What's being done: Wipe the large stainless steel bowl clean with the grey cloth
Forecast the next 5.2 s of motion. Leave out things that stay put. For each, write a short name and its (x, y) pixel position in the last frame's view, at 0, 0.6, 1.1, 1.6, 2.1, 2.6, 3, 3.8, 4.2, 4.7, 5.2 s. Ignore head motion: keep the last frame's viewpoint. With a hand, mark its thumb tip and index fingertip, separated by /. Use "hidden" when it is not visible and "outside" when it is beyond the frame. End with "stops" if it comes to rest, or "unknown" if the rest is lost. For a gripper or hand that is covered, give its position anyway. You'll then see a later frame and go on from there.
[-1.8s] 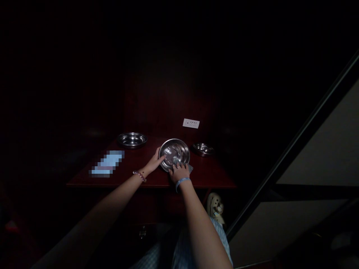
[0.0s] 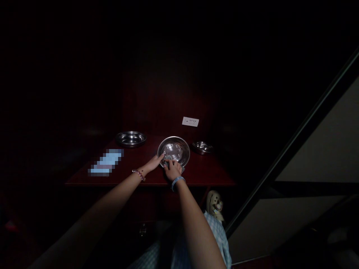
grey cloth: (175, 164) (175, 163) (174, 163) (174, 162) (174, 163) (173, 163) (173, 163) (183, 166) (182, 166) (175, 166) (170, 164)
right hand: (165, 165)/(165, 160) (165, 164)/(166, 160) (165, 165)/(165, 160) (165, 165)/(165, 161) (163, 164)/(164, 160) (160, 167)/(164, 159) (160, 167)/(167, 158) (169, 164)/(174, 160) (166, 165)/(173, 160) (163, 165)/(170, 160) (157, 168)/(164, 160)

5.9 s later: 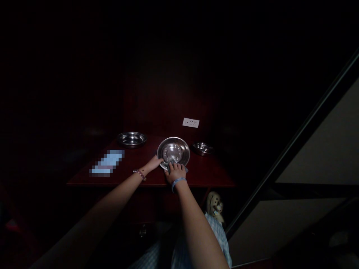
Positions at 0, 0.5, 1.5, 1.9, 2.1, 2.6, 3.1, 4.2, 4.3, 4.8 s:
grey cloth: (178, 166) (183, 163) (172, 163) (186, 161) (184, 163) (167, 166) (180, 157) (188, 149) (185, 149) (178, 152)
right hand: (165, 168)/(169, 162) (173, 166)/(176, 160) (167, 171)/(166, 162) (177, 167)/(177, 160) (173, 168)/(174, 161) (165, 173)/(162, 161) (183, 153)/(181, 154) (188, 153)/(187, 146) (185, 154)/(185, 146) (179, 157)/(178, 146)

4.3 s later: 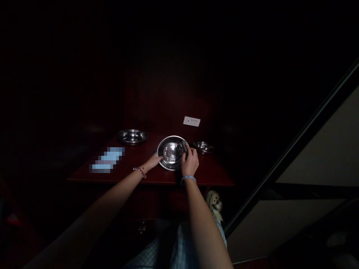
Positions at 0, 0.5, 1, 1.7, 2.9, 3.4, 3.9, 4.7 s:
grey cloth: (185, 147) (178, 151) (171, 155) (171, 162) (168, 162) (176, 164) (177, 162) (166, 161)
left hand: (163, 157)/(167, 152) (165, 158)/(168, 153) (166, 159)/(170, 154) (164, 158)/(168, 151) (164, 158)/(167, 152) (164, 157)/(166, 151) (163, 156)/(166, 149) (165, 152)/(163, 142)
right hand: (186, 153)/(185, 145) (179, 156)/(178, 145) (172, 160)/(168, 149) (173, 165)/(171, 164) (170, 166)/(167, 161) (173, 166)/(172, 164) (177, 166)/(173, 163) (163, 166)/(161, 158)

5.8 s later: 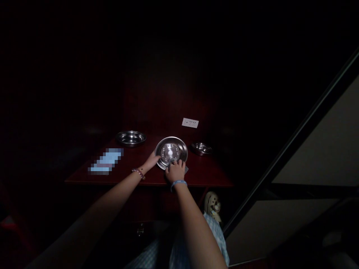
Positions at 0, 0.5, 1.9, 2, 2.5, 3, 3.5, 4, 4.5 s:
grey cloth: (177, 166) (167, 162) (175, 165) (175, 165) (175, 165) (174, 164) (184, 161) (178, 166) (166, 162)
right hand: (167, 167)/(168, 165) (160, 169)/(161, 162) (165, 164)/(166, 165) (165, 164)/(166, 165) (165, 165)/(165, 164) (165, 166)/(165, 164) (173, 164)/(176, 157) (166, 166)/(169, 163) (160, 169)/(161, 161)

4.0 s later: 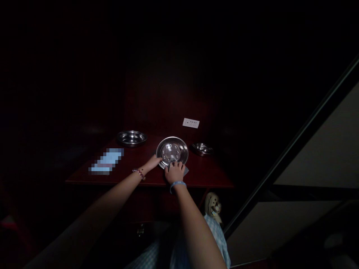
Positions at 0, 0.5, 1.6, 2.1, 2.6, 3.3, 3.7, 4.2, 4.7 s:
grey cloth: (178, 167) (167, 162) (182, 169) (178, 166) (167, 161) (184, 160) (183, 163) (165, 162) (166, 162)
right hand: (166, 166)/(170, 163) (160, 170)/(162, 161) (170, 169)/(170, 163) (166, 169)/(169, 162) (159, 169)/(160, 160) (174, 167)/(176, 159) (171, 168)/(172, 163) (156, 173)/(160, 161) (158, 174)/(160, 160)

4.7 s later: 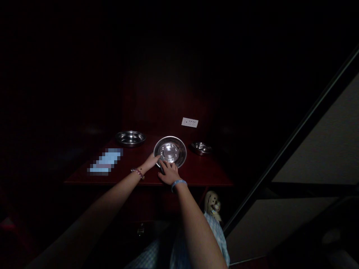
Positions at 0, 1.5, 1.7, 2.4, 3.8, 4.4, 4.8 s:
grey cloth: (165, 162) (165, 161) (169, 162) (185, 161) (166, 161) stops
right hand: (158, 173)/(159, 160) (158, 170)/(160, 160) (163, 168)/(163, 163) (173, 164)/(176, 156) (154, 173)/(160, 160) stops

